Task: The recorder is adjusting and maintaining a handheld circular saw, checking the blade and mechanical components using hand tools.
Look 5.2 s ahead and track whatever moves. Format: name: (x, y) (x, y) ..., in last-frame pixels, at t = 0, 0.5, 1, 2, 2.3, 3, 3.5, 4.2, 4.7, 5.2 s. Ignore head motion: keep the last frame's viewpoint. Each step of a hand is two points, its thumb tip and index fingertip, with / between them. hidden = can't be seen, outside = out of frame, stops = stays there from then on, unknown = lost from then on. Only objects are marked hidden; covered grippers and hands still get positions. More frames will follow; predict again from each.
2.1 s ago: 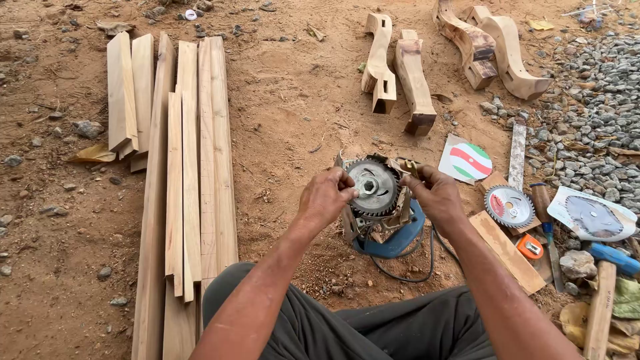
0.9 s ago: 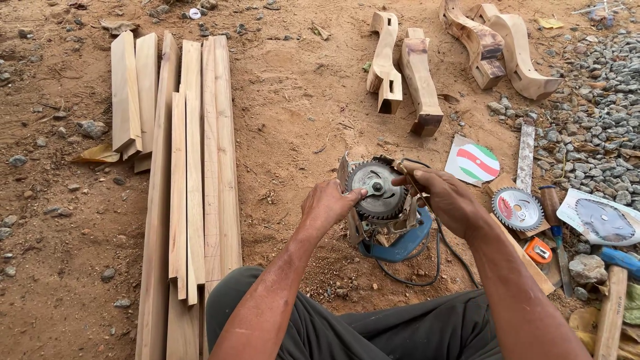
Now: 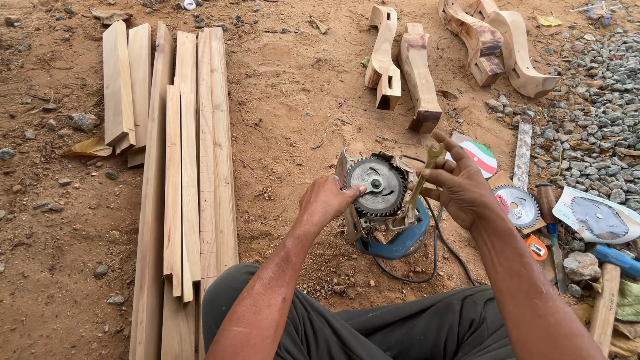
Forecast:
yellow open-ended spanner: (424, 175) (405, 166) (398, 175) (391, 189) (385, 187) (383, 186) (385, 186) (392, 197) (364, 200) (377, 195)
left hand: (363, 192)/(342, 201) (364, 192)/(342, 199) (365, 193)/(342, 202) (367, 194)/(345, 203) (367, 193)/(345, 203) (363, 191)/(345, 202) (363, 191)/(345, 203) (354, 201)/(328, 194) (348, 200)/(345, 203) (347, 193)/(342, 200)
right hand: (422, 175)/(430, 140) (422, 156)/(427, 144) (418, 162)/(420, 156) (411, 198)/(407, 194) (403, 205)/(395, 194) (395, 203)/(389, 186) (393, 201)/(391, 185) (395, 212)/(397, 197) (360, 202)/(360, 207) (365, 192)/(360, 183)

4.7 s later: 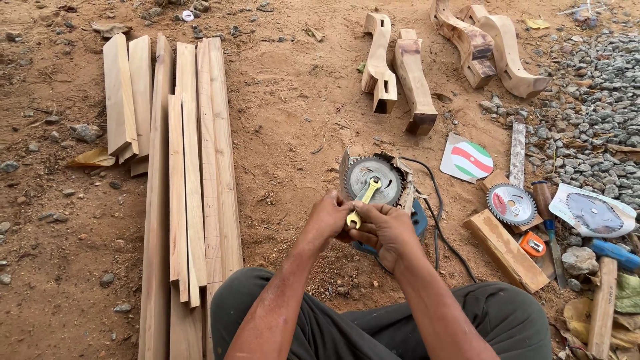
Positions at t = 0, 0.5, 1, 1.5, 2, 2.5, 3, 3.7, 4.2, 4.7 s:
flat silver ring wrench: (358, 200) (361, 192) stops
yellow open-ended spanner: (364, 202) (377, 196) (382, 174) (380, 168) (388, 168) (385, 169) (393, 171) (388, 173) (393, 176) (393, 174)
left hand: (349, 202)/(346, 206) (347, 196)/(343, 203) (351, 192)/(337, 195) stops
right hand: (361, 205)/(361, 209) (366, 193)/(360, 185) (381, 185)/(377, 177) (377, 188)/(378, 176) (373, 186)/(377, 178) (370, 189)/(380, 178) (377, 189)/(374, 175) (370, 193)/(378, 176) (375, 192)/(375, 176) (373, 189)/(379, 180)

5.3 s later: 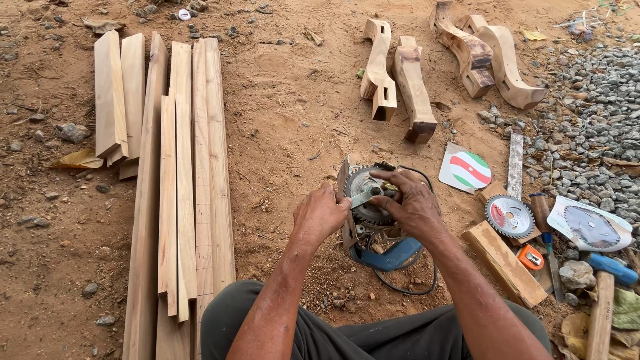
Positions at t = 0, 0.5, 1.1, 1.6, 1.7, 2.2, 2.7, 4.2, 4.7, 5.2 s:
blue circular saw: (381, 226) (375, 227) (378, 227) (382, 224) (382, 225) (382, 227) (385, 227) (381, 226) (390, 242) (390, 242)
flat silver ring wrench: (360, 198) (357, 199) (359, 200) (360, 198) (360, 199) (359, 198) (362, 197) (364, 198) (360, 167) (349, 180)
yellow open-ended spanner: (391, 191) (390, 184) (384, 186) (392, 187) (393, 184) (387, 185) (392, 189) (446, 183) (422, 184) (385, 172)
left hand: (346, 203)/(333, 201) (346, 202)/(334, 198) (348, 202)/(335, 197) (349, 202)/(334, 195) (349, 203)/(335, 198) (349, 201)/(336, 198) (350, 202)/(334, 196) (354, 203)/(340, 206) (346, 177)/(340, 193) (352, 195)/(330, 190)
right hand: (371, 203)/(378, 184) (371, 200)/(374, 189) (366, 205)/(378, 181) (373, 204)/(373, 186) (370, 199)/(374, 187) (368, 201)/(377, 182) (373, 204)/(373, 181) (428, 163)/(424, 164) (411, 189)/(397, 188) (371, 205)/(380, 189)

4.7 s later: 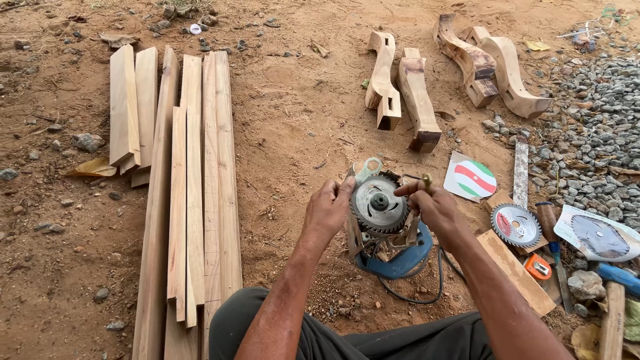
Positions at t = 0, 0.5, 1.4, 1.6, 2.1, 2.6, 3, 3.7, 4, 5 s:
flat silver ring wrench: (364, 174) (353, 186) (365, 156) (363, 152) (373, 172) (303, 212) (282, 204) (287, 229) (284, 216) (284, 216)
yellow open-ended spanner: (425, 190) (389, 178) (397, 200) (405, 214) (386, 226) (349, 293) (328, 264) (295, 226) stops
black blade flange with bolt: (380, 201) (378, 203) (370, 182) (366, 182) (335, 205) (313, 222) (298, 232) (306, 234) hidden hidden
left hand: (350, 184)/(344, 199) (357, 201)/(335, 197) (361, 176)/(364, 183) (357, 174)/(360, 183) (369, 193)/(366, 195) (298, 221)/(289, 221) (280, 218)/(274, 216) (278, 222)/(274, 222) (345, 189)/(341, 194) (356, 183)/(358, 187)
right hand: (414, 195)/(401, 194) (376, 211)/(384, 195) (393, 177)/(378, 181) (408, 187)/(389, 182) (402, 200)/(378, 194) (336, 287)/(330, 298) (315, 257)/(314, 253) (306, 237)/(309, 225) (310, 265)/(309, 257) (431, 184)/(411, 186)

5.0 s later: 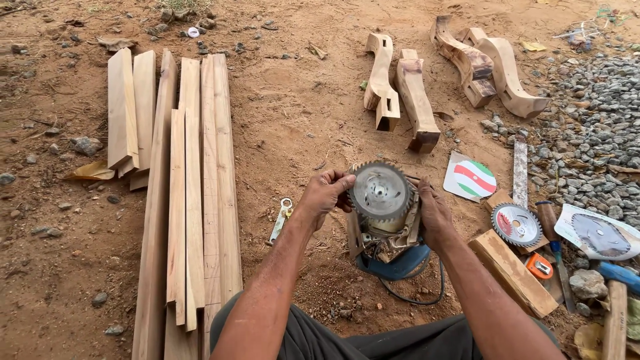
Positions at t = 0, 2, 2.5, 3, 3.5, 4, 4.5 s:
dull worn saw blade: (380, 191) outside outside outside hidden hidden hidden
shiny saw blade with red label: (516, 224) (512, 201) (513, 202) (545, 161) (366, 172) (363, 189) (375, 191)
right hand: (425, 179)/(406, 182) (502, 212)/(529, 205) (505, 206)/(529, 195) (548, 177)/(560, 174) (383, 211)/(381, 201) (404, 182)/(404, 173) (397, 186)/(402, 172)

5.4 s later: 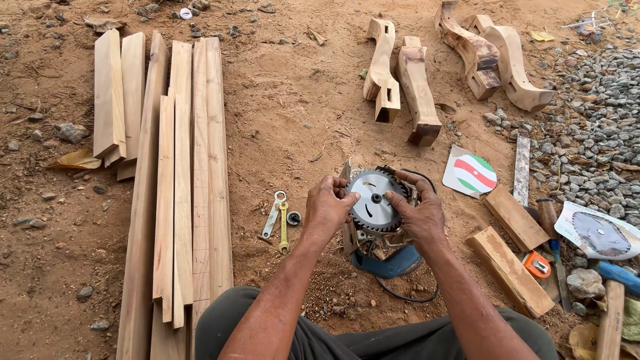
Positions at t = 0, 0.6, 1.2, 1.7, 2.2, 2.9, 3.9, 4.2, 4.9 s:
shiny saw blade with red label: (376, 199) (375, 201) (374, 200) (360, 202) stops
black blade flange with bolt: (294, 218) (294, 218) (294, 219) (293, 219) (296, 214) (357, 175) (371, 192) (379, 185) (372, 196)
left hand: (356, 197)/(345, 187) (357, 197)/(344, 188) (306, 150)/(294, 149) (245, 138)/(239, 138) (253, 139)/(248, 138) (345, 172)/(348, 169) (359, 180)/(362, 185) (344, 172)/(344, 178) (345, 182)/(337, 180)
right hand: (388, 197)/(398, 175) (385, 199)/(391, 184) (372, 201)/(376, 190) (292, 226)/(293, 212) (293, 219)/(293, 216) (364, 178)/(368, 169) (381, 194)/(379, 187) (386, 189)/(388, 183) (382, 208)/(384, 192)

